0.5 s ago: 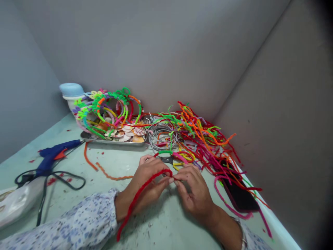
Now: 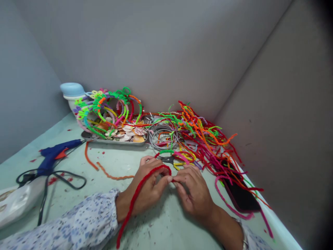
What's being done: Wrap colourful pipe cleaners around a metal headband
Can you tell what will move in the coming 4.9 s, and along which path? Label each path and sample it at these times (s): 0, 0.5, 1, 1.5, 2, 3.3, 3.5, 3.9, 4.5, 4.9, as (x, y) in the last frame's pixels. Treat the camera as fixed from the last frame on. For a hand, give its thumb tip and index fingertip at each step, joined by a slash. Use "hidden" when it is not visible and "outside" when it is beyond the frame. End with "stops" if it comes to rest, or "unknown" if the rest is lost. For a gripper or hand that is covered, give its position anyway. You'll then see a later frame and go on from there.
red pipe cleaner: (140, 186) (138, 181) (144, 176) (145, 176) (156, 155) (150, 151) (152, 149) (149, 150) (150, 149) (154, 150)
left hand: (171, 175)/(169, 181) (171, 174)/(168, 177) (171, 177)/(172, 178) (170, 177)/(175, 177) (170, 176)/(176, 178) (170, 177)/(169, 180) stops
right hand: (179, 183)/(174, 181) (177, 181)/(173, 179) (179, 180)/(176, 177) (179, 180)/(176, 179) (180, 180)/(176, 178) (179, 180)/(173, 179) (180, 180)/(174, 180) (178, 181)/(173, 175) (177, 178)/(172, 174) (177, 179)/(171, 178)

